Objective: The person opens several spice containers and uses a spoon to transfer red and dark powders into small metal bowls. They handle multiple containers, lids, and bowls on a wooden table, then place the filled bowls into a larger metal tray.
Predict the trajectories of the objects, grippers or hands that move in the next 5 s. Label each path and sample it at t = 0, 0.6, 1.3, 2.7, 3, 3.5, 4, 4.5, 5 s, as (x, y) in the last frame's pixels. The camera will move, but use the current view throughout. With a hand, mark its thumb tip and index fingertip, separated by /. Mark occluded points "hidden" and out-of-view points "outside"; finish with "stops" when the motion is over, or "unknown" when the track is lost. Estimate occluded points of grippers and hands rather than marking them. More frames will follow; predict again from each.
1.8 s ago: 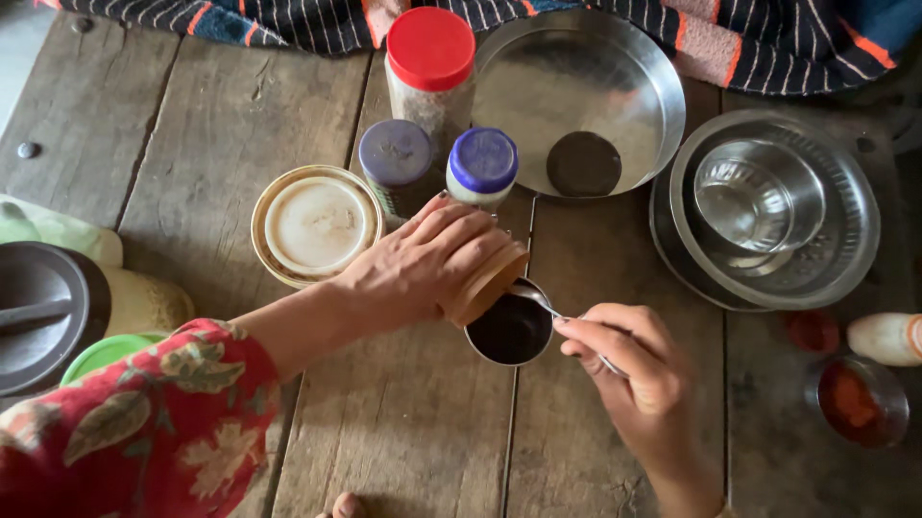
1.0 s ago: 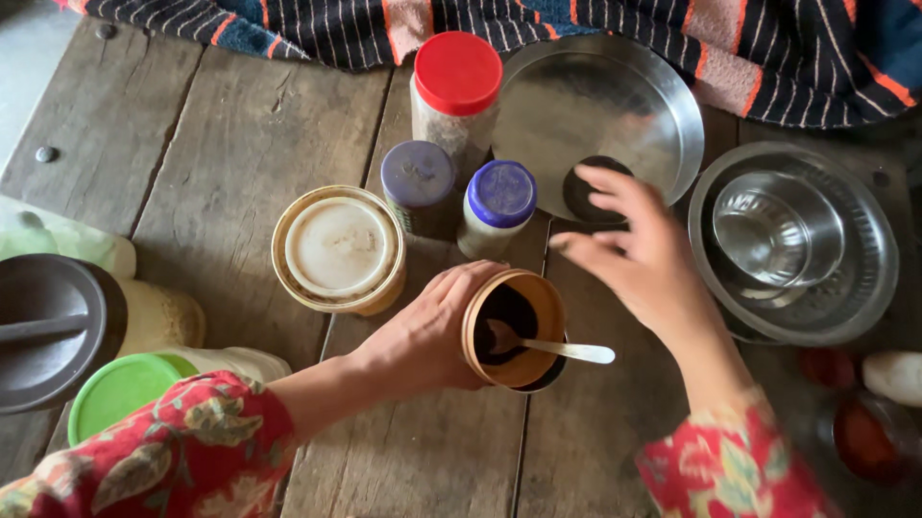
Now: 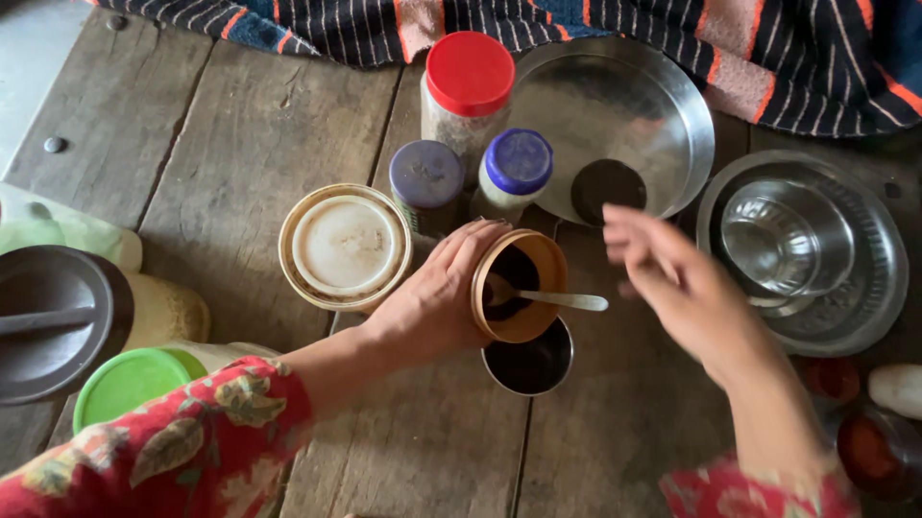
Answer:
orange plastic spice jar: (513, 285) (516, 301) (523, 311) (521, 304) (523, 304) (526, 303) (537, 305) (531, 301) (529, 305)
small metal spoon: (547, 298) (567, 313) (572, 338) (564, 354) (578, 354) (587, 353) (581, 325) (576, 361) (581, 331)
left hand: (507, 326)/(512, 233) (502, 338)/(533, 248) (502, 337)/(570, 287) (522, 329)/(567, 291) (526, 328)/(569, 287) (522, 330)/(568, 287) (530, 337)/(586, 291) stops
right hand: (624, 260)/(609, 216) (592, 329)/(587, 319) (582, 363)/(575, 337) (588, 391)/(579, 364) (614, 396)/(604, 370) (616, 382)/(609, 357) (595, 343)/(594, 320) (596, 395)/(588, 370) (603, 360)/(593, 339)

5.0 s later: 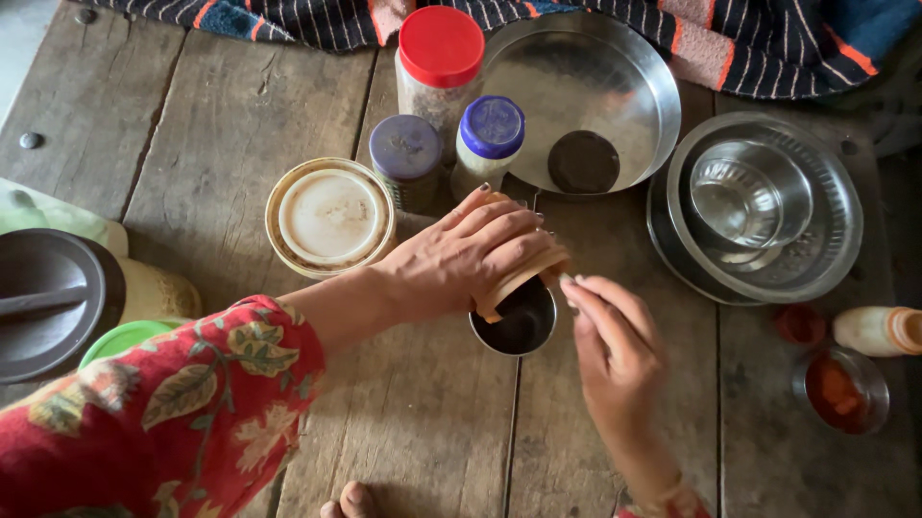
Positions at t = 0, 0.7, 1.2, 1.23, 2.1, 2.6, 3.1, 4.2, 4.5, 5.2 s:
orange plastic spice jar: (511, 262) (512, 255) (522, 257) stops
small metal spoon: (562, 283) (575, 321) (575, 302) (575, 301) (576, 266) (567, 296) (577, 286) (573, 301) stops
left hand: (514, 289)/(562, 242) (495, 288)/(547, 232) (516, 293)/(570, 233) (516, 294)/(569, 234) (502, 299)/(561, 229) (513, 286)/(564, 235) (517, 288)/(576, 243) (527, 282)/(586, 243) (514, 286)/(567, 237) (516, 282)/(577, 256)
right hand: (583, 310)/(573, 290) (618, 354)/(610, 332) (564, 296)/(566, 274) (563, 301)/(565, 279) (596, 298)/(595, 276) (601, 332)/(598, 309) (585, 321)/(580, 293) (574, 303)/(572, 277) (589, 339)/(582, 313) (597, 336)/(590, 310)

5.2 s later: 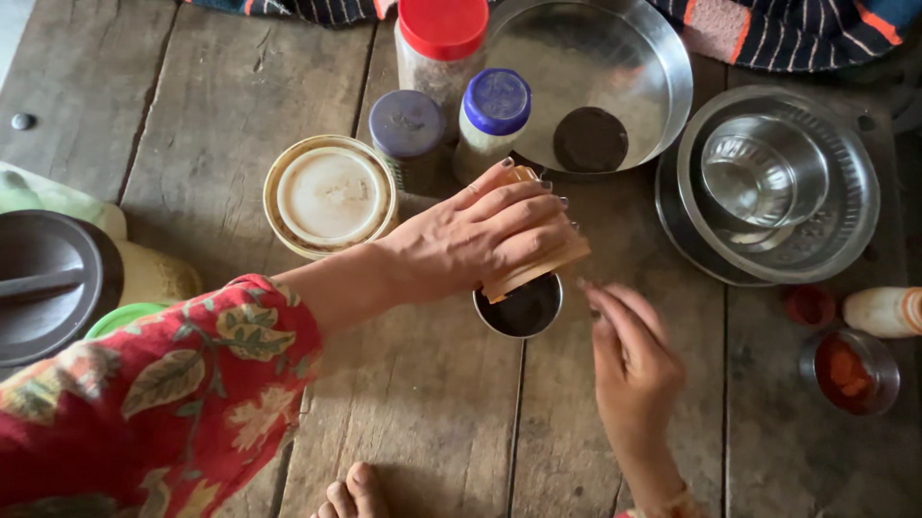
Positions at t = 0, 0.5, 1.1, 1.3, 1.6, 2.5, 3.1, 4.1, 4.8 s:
orange plastic spice jar: (526, 233) (536, 236) (537, 233) (538, 230) (540, 229) (527, 230) (529, 235) (528, 257) (534, 247)
small metal spoon: (579, 282) (577, 297) (575, 309) (588, 287) (580, 295) (560, 313) (568, 309) (596, 311) (612, 316)
left hand: (518, 264)/(582, 235) (530, 256)/(590, 240) (515, 260)/(577, 235) (524, 255)/(589, 237) (523, 255)/(591, 236) (526, 264)/(582, 239) (515, 258)/(572, 235) (516, 265)/(587, 289) (524, 296)/(596, 293)
right hand: (602, 317)/(594, 292) (592, 331)/(589, 304) (608, 352)/(604, 326) (609, 332)/(607, 303) (567, 289)/(571, 264) (592, 367)/(587, 336) (601, 357)/(596, 329) (624, 362)/(625, 330) (646, 365)/(644, 341)

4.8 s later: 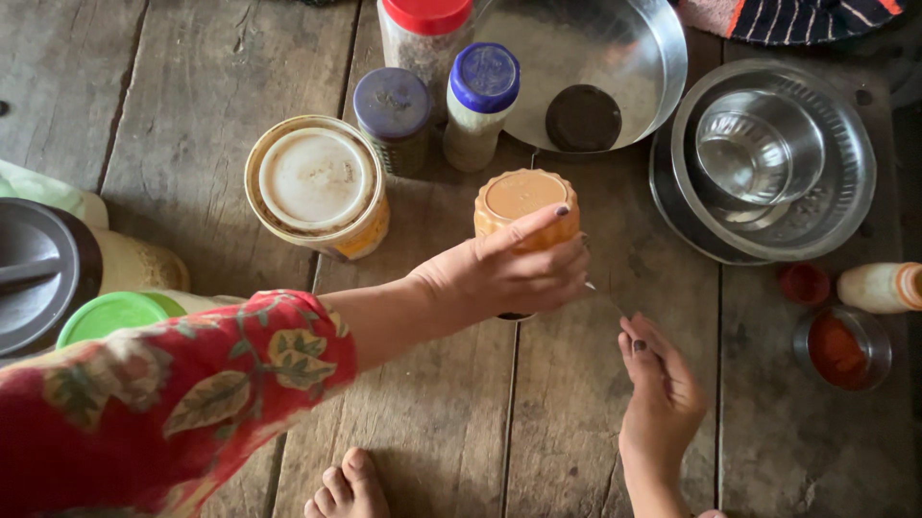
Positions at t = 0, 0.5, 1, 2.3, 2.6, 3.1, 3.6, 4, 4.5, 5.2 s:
orange plastic spice jar: (527, 230) (508, 204) (503, 195) (482, 263) (464, 294) (463, 293) (470, 264) (612, 179) (865, 242) (850, 312)
small metal spoon: (606, 298) (595, 292) (584, 283) (603, 218) (535, 207) (505, 213) stops
small steel cup for dark powder: (513, 314) (513, 314) (513, 314) (513, 314) (513, 314) (507, 249) (528, 271) outside outside outside
left hand: (518, 280)/(590, 275) (503, 267)/(574, 238) (510, 254)/(567, 223) (469, 329)/(470, 195) (459, 346)/(456, 235) (455, 349)/(448, 230) (473, 322)/(442, 201) (607, 271)/(591, 99) (855, 318)/(856, 170) (854, 366)/(858, 266)
right hand: (641, 347)/(639, 323) (630, 337)/(629, 314) (618, 330)/(615, 304) (654, 254)/(648, 238) (569, 216)/(560, 203) (529, 325)/(549, 241) (507, 316)/(528, 217) (732, 297)/(783, 103) outside (917, 460)/outside

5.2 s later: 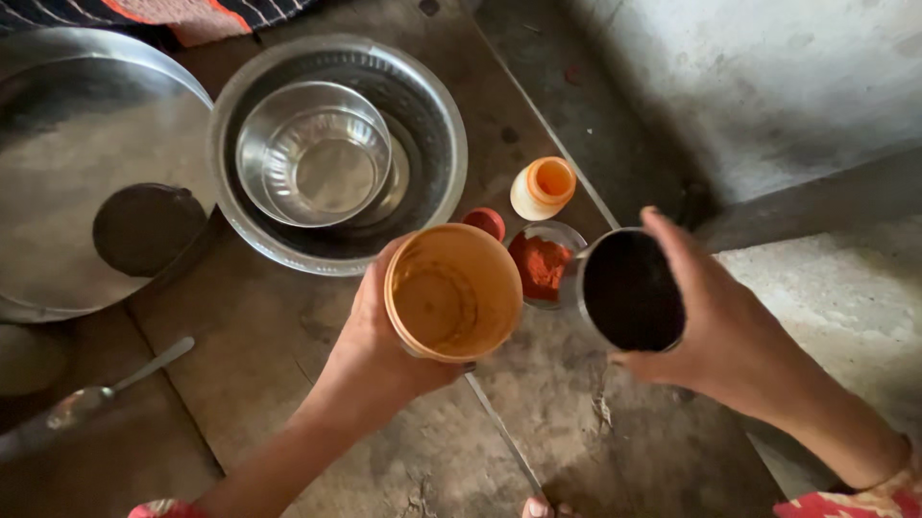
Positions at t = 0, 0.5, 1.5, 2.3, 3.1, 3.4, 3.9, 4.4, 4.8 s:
orange plastic spice jar: (451, 294) (487, 335) (301, 378) (52, 415) (16, 383) (78, 356) (309, 346) (516, 363) (570, 408)
small steel cup for dark powder: (628, 291) (644, 335) hidden hidden hidden (653, 319) stops
dark brown round lid: (150, 230) (150, 230) (150, 230) (137, 232) (192, 231) (254, 265) (485, 291) (654, 369) (694, 442)
left hand: (488, 346)/(428, 238) (495, 398)/(463, 281) (365, 416)/(285, 314) (176, 434)/(61, 356) (169, 413)/(51, 309) (225, 398)/(85, 273) (394, 403)/(298, 245) (523, 431)/(488, 294) (560, 471)/(545, 345)
right hand: (613, 371)/(647, 211) (626, 384)/(665, 265) (318, 259)/(292, 233) (149, 282)/(68, 205) (128, 276)/(117, 154) (221, 334)/(202, 198) (503, 394)/(464, 209) (662, 428)/(684, 323) (674, 452)/(725, 401)

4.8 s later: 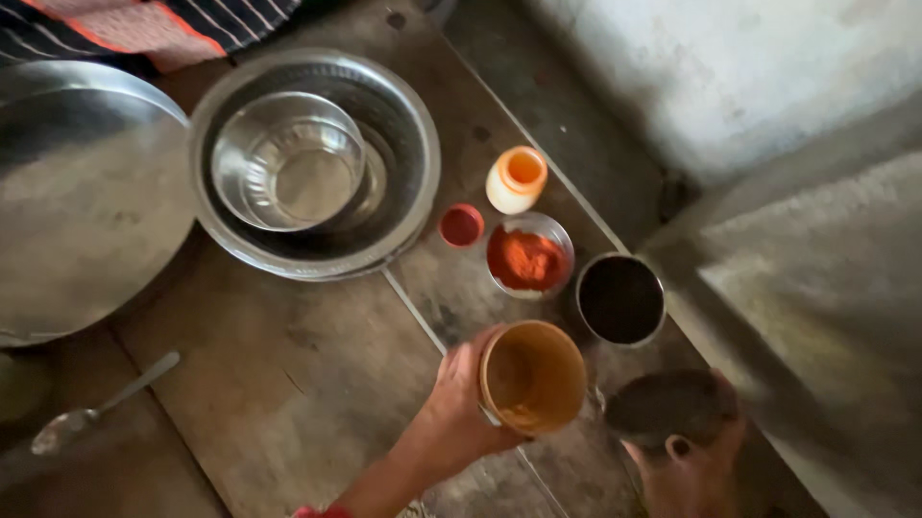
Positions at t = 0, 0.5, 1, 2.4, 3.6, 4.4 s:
orange plastic spice jar: (529, 378) (542, 359) (542, 343) stops
dark brown round lid: (666, 409) (680, 380) (654, 399) hidden hidden hidden
small fluted steel bowl: (288, 161) (288, 161) (288, 161) (288, 161) (351, 127) (201, 474)
left hand: (531, 445)/(508, 326) (552, 406)/(509, 309) (502, 405)/(473, 316) outside/(26, 517) outside outside/(84, 512)
right hand: (644, 419)/(690, 366) (657, 437)/(746, 364) (628, 432)/(677, 424) (320, 297)/(306, 254) (404, 135)/(365, 185) (305, 493)/(285, 456)

